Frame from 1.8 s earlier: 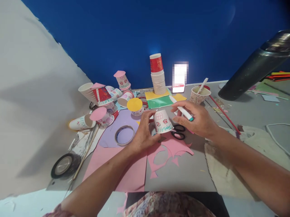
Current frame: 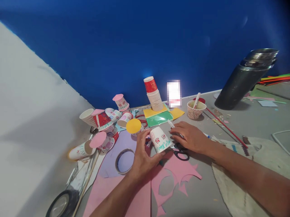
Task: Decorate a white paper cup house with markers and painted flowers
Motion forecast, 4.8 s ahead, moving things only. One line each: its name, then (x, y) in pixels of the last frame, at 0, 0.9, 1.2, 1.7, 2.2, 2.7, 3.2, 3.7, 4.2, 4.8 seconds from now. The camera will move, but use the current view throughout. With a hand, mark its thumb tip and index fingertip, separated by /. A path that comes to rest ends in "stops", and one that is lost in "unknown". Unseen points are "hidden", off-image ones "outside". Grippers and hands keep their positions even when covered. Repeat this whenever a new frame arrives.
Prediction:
white marker with teal end: (173, 127) (172, 133) stops
white marker with blue end: (187, 127) (187, 127) (187, 127) (187, 127) (187, 127) (187, 127) (187, 127) (187, 127) (190, 128) (178, 129)
left hand: (162, 151)/(153, 131) (165, 150)/(152, 129) (162, 149)/(154, 131) (164, 150)/(154, 130) (155, 147)/(154, 130) (163, 153)/(152, 127) (162, 155)/(155, 128) (161, 151)/(154, 131) (162, 146)/(151, 129) (161, 149)/(151, 130)
right hand: (172, 136)/(170, 135) (176, 128)/(173, 130) (183, 116)/(181, 118) (172, 130)/(173, 133) (163, 152)/(161, 127) (168, 145)/(163, 123) (169, 149)/(161, 127) (178, 132)/(174, 122) (193, 131)/(196, 132) (187, 133)/(172, 125)

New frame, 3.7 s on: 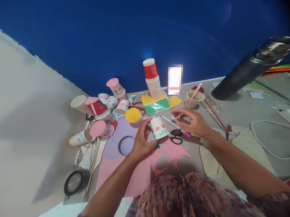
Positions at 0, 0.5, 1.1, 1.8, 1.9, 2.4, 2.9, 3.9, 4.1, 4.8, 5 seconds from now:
white paper cup with drawn flowers: (159, 128) (157, 126) (157, 128) (156, 133) (156, 134) (157, 133) (158, 134) (158, 133) stops
white marker with blue end: (187, 119) (186, 117) (175, 125) (167, 144) (166, 145) (165, 145) (169, 143) (175, 138) (173, 139) (176, 137) (177, 137)
left hand: (160, 138)/(153, 120) (161, 135)/(151, 119) (159, 137)/(150, 120) (165, 142)/(155, 121) (164, 141)/(155, 121) (163, 140)/(155, 121) (164, 141)/(156, 121) stops
right hand: (176, 122)/(172, 113) (187, 119)/(190, 120) (188, 129)/(172, 118) (168, 141)/(167, 141) (167, 142)/(166, 142) (166, 142)/(165, 143) (169, 139)/(168, 142) (172, 134)/(173, 138) (171, 135)/(172, 139) (173, 133)/(173, 137) (174, 133)/(174, 139)

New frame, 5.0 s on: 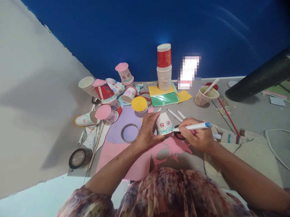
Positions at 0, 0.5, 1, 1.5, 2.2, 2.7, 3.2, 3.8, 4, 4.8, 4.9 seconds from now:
white marker with blue end: (192, 127) (194, 124) (194, 125) (195, 121) (195, 127) (192, 132) (189, 133) (197, 131) (195, 131) (197, 128) (196, 128)
left hand: (168, 134)/(161, 112) (167, 133)/(162, 113) (168, 133)/(161, 115) (169, 134)/(161, 112) (169, 135)/(160, 111) (173, 150)/(164, 117) (173, 146)/(164, 118) (173, 144)/(163, 117) (172, 151)/(164, 117) (172, 142)/(162, 119) (172, 143)/(162, 119)
right hand: (180, 127)/(180, 132) (182, 124)/(182, 130) (183, 125)/(182, 130) (183, 122)/(183, 122) (182, 128)/(180, 131) (179, 135)/(178, 137) (177, 135)/(176, 139) (182, 132)/(182, 137) (181, 133)/(181, 137) (185, 129)/(185, 134) (183, 130)/(183, 134)

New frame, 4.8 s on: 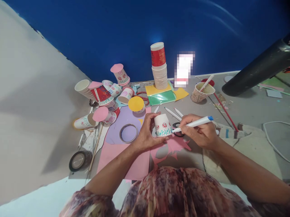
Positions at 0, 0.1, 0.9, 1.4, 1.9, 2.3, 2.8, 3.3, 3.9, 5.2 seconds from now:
white marker with blue end: (193, 124) (191, 125) (197, 120) (194, 122) (198, 121) (198, 122) (201, 119) (201, 119) (201, 118) (200, 116)
right hand: (181, 126)/(181, 131) (179, 127)/(180, 132) (184, 122)/(184, 127) (182, 124)/(182, 129) (184, 121)/(184, 127) (183, 123)/(183, 127) (186, 121)/(186, 127) (186, 120)/(187, 126) (188, 118)/(188, 124) (186, 115)/(183, 112)

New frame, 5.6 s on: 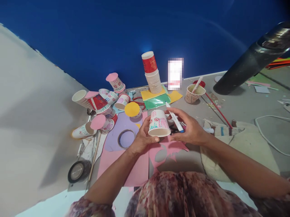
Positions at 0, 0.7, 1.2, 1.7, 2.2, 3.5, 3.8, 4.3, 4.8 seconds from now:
white paper cup with drawn flowers: (159, 124) (162, 129) (157, 125) stops
white marker with blue end: (175, 119) (172, 121) (185, 126) (183, 128) (181, 129) (182, 128) (184, 126) (186, 125) (189, 124)
left hand: (160, 141)/(155, 116) (164, 143)/(158, 116) (162, 137)/(152, 117) (162, 135)/(151, 117) (164, 137)/(153, 118) stops
right hand: (166, 139)/(166, 110) (167, 140)/(161, 115) (175, 130)/(171, 120) (172, 131)/(170, 132) (171, 132)/(169, 133) (173, 130)/(172, 133) (173, 128)/(173, 133) (175, 127)/(175, 131) (176, 125)/(176, 130)

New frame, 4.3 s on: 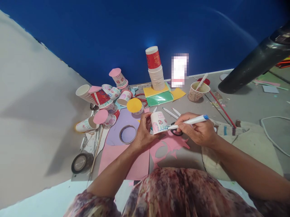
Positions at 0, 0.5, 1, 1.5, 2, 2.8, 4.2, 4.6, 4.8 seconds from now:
white marker with blue end: (189, 122) (192, 121) (193, 120) (177, 117) (173, 120) (186, 119) (189, 124) (187, 126) (189, 125)
left hand: (168, 134)/(153, 116) (167, 134)/(153, 116) (166, 134)/(152, 116) (163, 135)/(154, 114) (160, 137)/(158, 113) (162, 134)/(156, 114) (166, 135)/(157, 116) stops
right hand: (177, 123)/(177, 128) (179, 122)/(178, 126) (182, 119)/(180, 124) (166, 135)/(168, 110) (167, 137)/(164, 114) (180, 121)/(177, 117) (178, 124)/(179, 128) stops

